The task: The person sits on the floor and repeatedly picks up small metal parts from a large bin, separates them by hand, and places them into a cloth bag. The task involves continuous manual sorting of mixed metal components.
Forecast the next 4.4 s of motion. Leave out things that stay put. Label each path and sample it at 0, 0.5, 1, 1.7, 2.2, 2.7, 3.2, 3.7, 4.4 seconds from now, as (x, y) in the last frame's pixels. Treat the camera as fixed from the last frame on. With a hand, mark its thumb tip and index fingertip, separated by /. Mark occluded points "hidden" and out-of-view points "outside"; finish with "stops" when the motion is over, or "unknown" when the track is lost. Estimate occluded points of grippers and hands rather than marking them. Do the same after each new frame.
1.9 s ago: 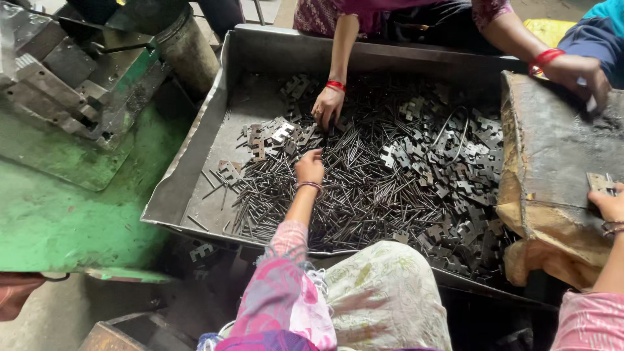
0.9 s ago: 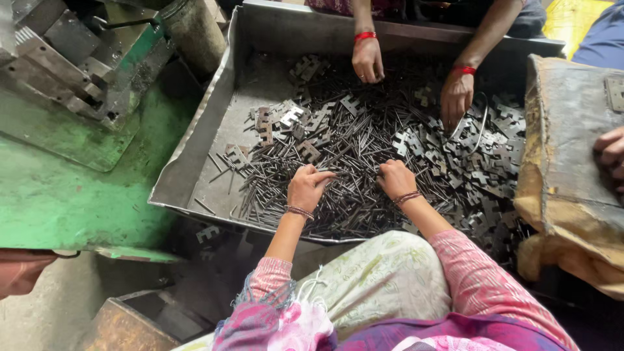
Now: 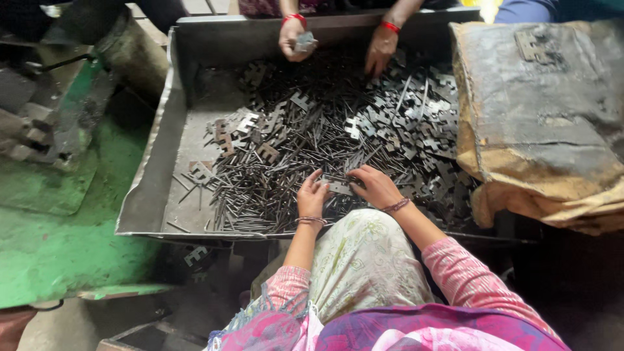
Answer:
notched metal hinge leaf: (337, 186) (339, 189) (342, 188) (331, 187) (327, 185) (326, 175) (382, 148) (566, 124) hidden
notched metal hinge leaf: hidden hidden hidden (340, 192) (329, 185) (327, 176) (383, 149) hidden hidden
left hand: (327, 185)/(320, 169) (326, 188)/(324, 176) (328, 188)/(327, 176) (322, 187)/(325, 176) (318, 186)/(321, 173) (319, 180)/(323, 166) (355, 153)/(361, 141) (275, 150)/(275, 144) (265, 164)/(263, 154)
right hand: (351, 185)/(348, 173) (412, 192)/(411, 183) (409, 196)/(404, 188) (348, 187)/(334, 177) (352, 198)/(334, 188) (342, 193)/(325, 174) (393, 162)/(384, 153) (562, 132)/(570, 133) (323, 157)/(323, 155)

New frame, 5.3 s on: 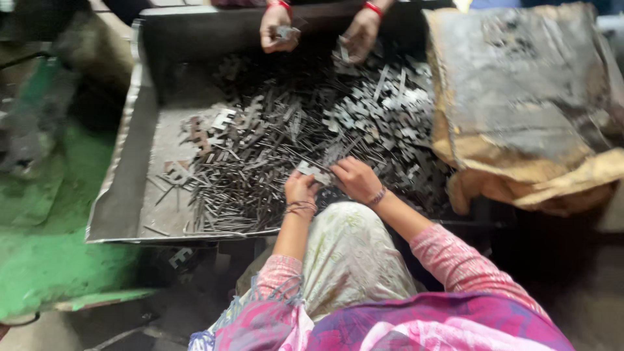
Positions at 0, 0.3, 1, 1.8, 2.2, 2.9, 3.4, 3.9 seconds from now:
notched metal hinge leaf: (314, 173) (316, 177) (316, 182) (316, 181) (312, 181) (313, 163) (523, 88) hidden
notched metal hinge leaf: hidden hidden hidden (324, 178) (315, 181) (315, 163) (524, 88) hidden
thin steel hinge pin: (317, 163) (321, 170) (320, 175) hidden hidden hidden hidden hidden
left hand: (311, 176)/(310, 165) (312, 182)/(313, 170) (312, 185)/(312, 174) (315, 185)/(315, 175) (314, 186)/(315, 174) (320, 165)/(321, 157) (328, 177)/(338, 166) (324, 178)/(327, 165)
right hand: (335, 181)/(332, 169) (397, 167)/(396, 163) (387, 197)/(382, 187) (324, 165)/(319, 162) (314, 171)/(309, 168) (327, 177)/(314, 154) (519, 98)/(533, 89) (463, 117)/(470, 106)

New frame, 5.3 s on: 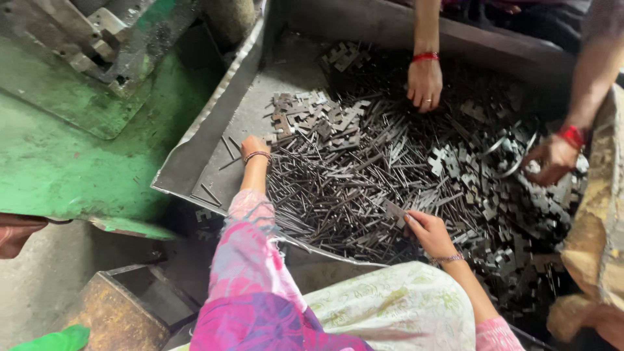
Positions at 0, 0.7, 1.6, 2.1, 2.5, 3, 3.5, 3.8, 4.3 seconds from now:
notched metal hinge leaf: (396, 214) (398, 214) (410, 210) (416, 212) (421, 208) (447, 205) (520, 225) outside hidden
notched metal hinge leaf: hidden (381, 155) (398, 199) (405, 201) (418, 206) (444, 203) (519, 223) outside hidden
left hand: (260, 141)/(256, 140) (372, 161)/(374, 160) (409, 210)/(409, 201) (418, 203)/(416, 197) (408, 192)/(418, 193) (435, 198)/(445, 197) (484, 222)/(485, 204) (387, 174)/(391, 164) (351, 129)/(339, 114)
right hand: (408, 218)/(403, 215) (411, 220)/(405, 217) (436, 224)/(435, 208) (453, 230)/(452, 217) (429, 240)/(432, 220) (448, 237)/(454, 213) (527, 247)/(530, 235) outside (581, 285)/outside

